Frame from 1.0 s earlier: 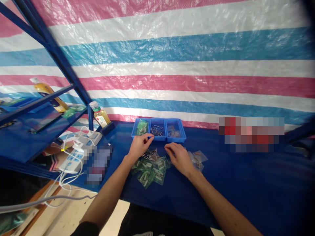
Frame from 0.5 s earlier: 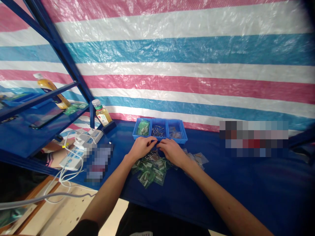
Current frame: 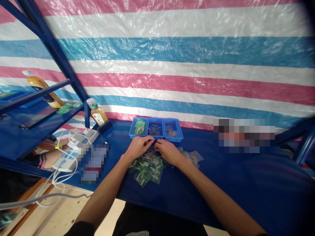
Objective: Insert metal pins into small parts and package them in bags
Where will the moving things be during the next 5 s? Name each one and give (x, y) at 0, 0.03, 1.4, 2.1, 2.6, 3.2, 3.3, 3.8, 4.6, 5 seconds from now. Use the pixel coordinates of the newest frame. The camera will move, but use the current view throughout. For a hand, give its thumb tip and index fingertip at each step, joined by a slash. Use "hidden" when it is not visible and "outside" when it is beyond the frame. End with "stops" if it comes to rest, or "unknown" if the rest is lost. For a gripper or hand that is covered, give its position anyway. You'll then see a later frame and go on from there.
left hand: (153, 142)/(155, 141) (153, 142)/(155, 141) (159, 149)/(161, 148) (160, 149)/(161, 149) (159, 148)/(160, 148) stops
right hand: (158, 150)/(156, 151) (157, 150)/(156, 151) (163, 148)/(159, 149) (163, 147)/(161, 149) (164, 147)/(162, 148) (165, 146)/(162, 148) (165, 146)/(163, 148) (165, 146)/(163, 148) (165, 146)/(162, 147) (165, 147)/(162, 145)

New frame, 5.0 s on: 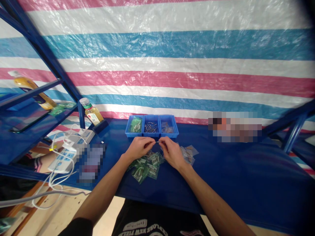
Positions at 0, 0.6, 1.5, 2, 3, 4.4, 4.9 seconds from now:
left hand: (155, 144)/(155, 144) (154, 143)/(155, 144) (155, 143)/(155, 144) (154, 143)/(155, 144) (154, 142)/(154, 143) (150, 137)/(151, 133) (155, 143)/(155, 143)
right hand: (161, 144)/(158, 142) (162, 143)/(159, 143) (163, 142)/(160, 143) (163, 142)/(160, 142) (163, 142)/(161, 139) (156, 147)/(154, 149) (163, 142)/(160, 144)

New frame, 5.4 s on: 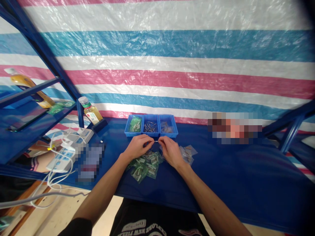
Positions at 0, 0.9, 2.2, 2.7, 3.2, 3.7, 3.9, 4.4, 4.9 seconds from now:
thin metal pin: (156, 141) (157, 142) (157, 141) (157, 141) (157, 141) (157, 141) (157, 141) (150, 133) hidden
left hand: (153, 143)/(154, 143) (154, 144)/(155, 144) (154, 144)/(154, 144) (154, 143)/(154, 144) (154, 143)/(154, 143) (154, 143)/(154, 143) (154, 142)/(154, 143) (150, 134)/(150, 136) (149, 136)/(150, 134)
right hand: (160, 142)/(157, 143) (160, 142)/(157, 144) (160, 144)/(157, 142) (160, 144)/(157, 142) (160, 143)/(158, 143) (161, 143)/(159, 143) (162, 142)/(159, 143) (164, 139)/(161, 141) (155, 149)/(154, 150)

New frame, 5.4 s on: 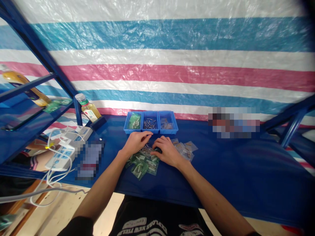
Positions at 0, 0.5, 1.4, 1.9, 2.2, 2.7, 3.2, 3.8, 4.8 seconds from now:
left hand: (151, 137)/(153, 134) (150, 137)/(153, 135) (155, 142)/(151, 143) (156, 144)/(150, 143) (155, 142)/(154, 141) stops
right hand: (151, 153)/(153, 151) (150, 153)/(153, 151) (155, 143)/(155, 141) (156, 142)/(155, 143) (157, 141)/(157, 143) (158, 140)/(158, 143) (159, 139)/(158, 142) (159, 140)/(158, 143) (157, 142)/(156, 141)

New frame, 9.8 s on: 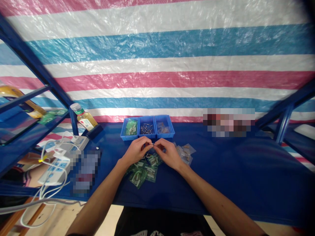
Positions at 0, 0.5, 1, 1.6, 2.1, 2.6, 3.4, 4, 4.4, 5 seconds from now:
small clear plastic bag: (153, 145) (153, 145) (153, 144) (154, 145) (154, 145) (154, 145) (152, 145) (152, 144) (154, 141) (162, 131)
right hand: (155, 147)/(154, 149) (155, 147)/(156, 151) (156, 147)/(156, 149) (156, 147)/(155, 148) (156, 147)/(156, 150) (155, 147)/(155, 150) (155, 148)/(154, 149) (154, 148)/(153, 149) (158, 144)/(160, 142) (165, 136)/(163, 130)

